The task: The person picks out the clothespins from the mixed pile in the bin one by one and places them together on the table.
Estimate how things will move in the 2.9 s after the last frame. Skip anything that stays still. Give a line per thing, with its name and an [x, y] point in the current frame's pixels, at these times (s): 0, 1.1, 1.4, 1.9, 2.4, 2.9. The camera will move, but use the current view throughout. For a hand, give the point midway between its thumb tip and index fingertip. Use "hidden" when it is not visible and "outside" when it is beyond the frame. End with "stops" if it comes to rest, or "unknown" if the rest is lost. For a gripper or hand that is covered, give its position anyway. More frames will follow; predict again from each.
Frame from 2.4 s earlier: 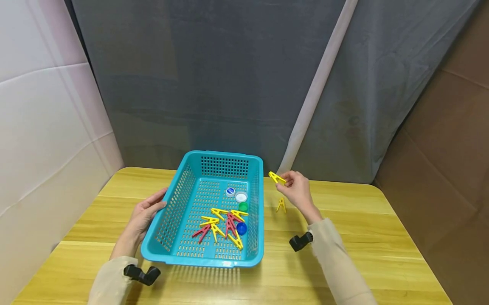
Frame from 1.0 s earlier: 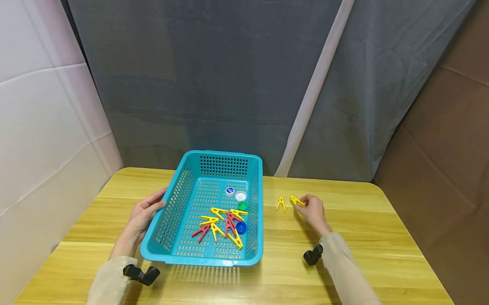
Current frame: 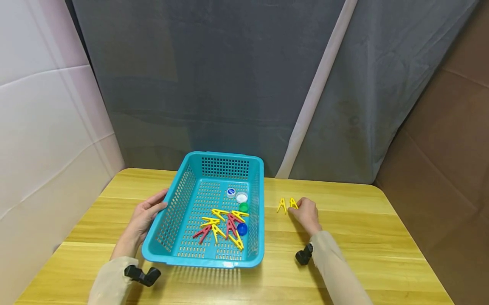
right hand: [282, 208] [281, 193] [273, 184] [256, 172] [236, 167] [216, 174]

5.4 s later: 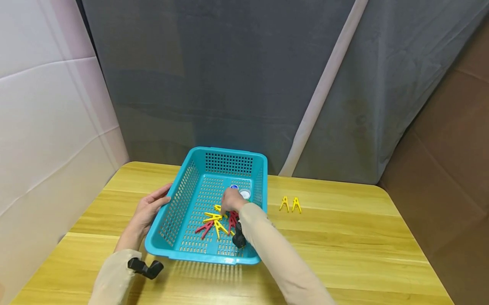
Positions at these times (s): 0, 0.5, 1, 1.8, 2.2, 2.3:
yellow clothespin: [219, 208] [219, 208] [219, 204] [221, 189] [225, 183] [228, 182]
right hand: [212, 210] [214, 212] [216, 206] [216, 195] [216, 184] [218, 183]

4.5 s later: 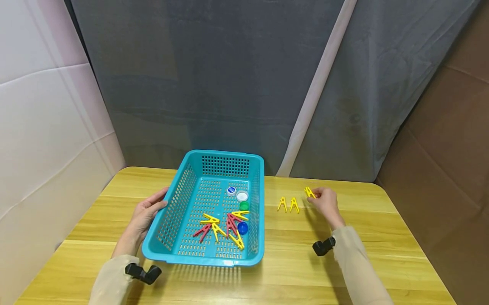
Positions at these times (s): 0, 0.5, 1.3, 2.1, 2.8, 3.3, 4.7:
yellow clothespin: [310, 193] [312, 200] [309, 203] stops
right hand: [299, 195] [301, 203] [298, 206] [297, 201] [284, 183] [267, 172] [211, 176]

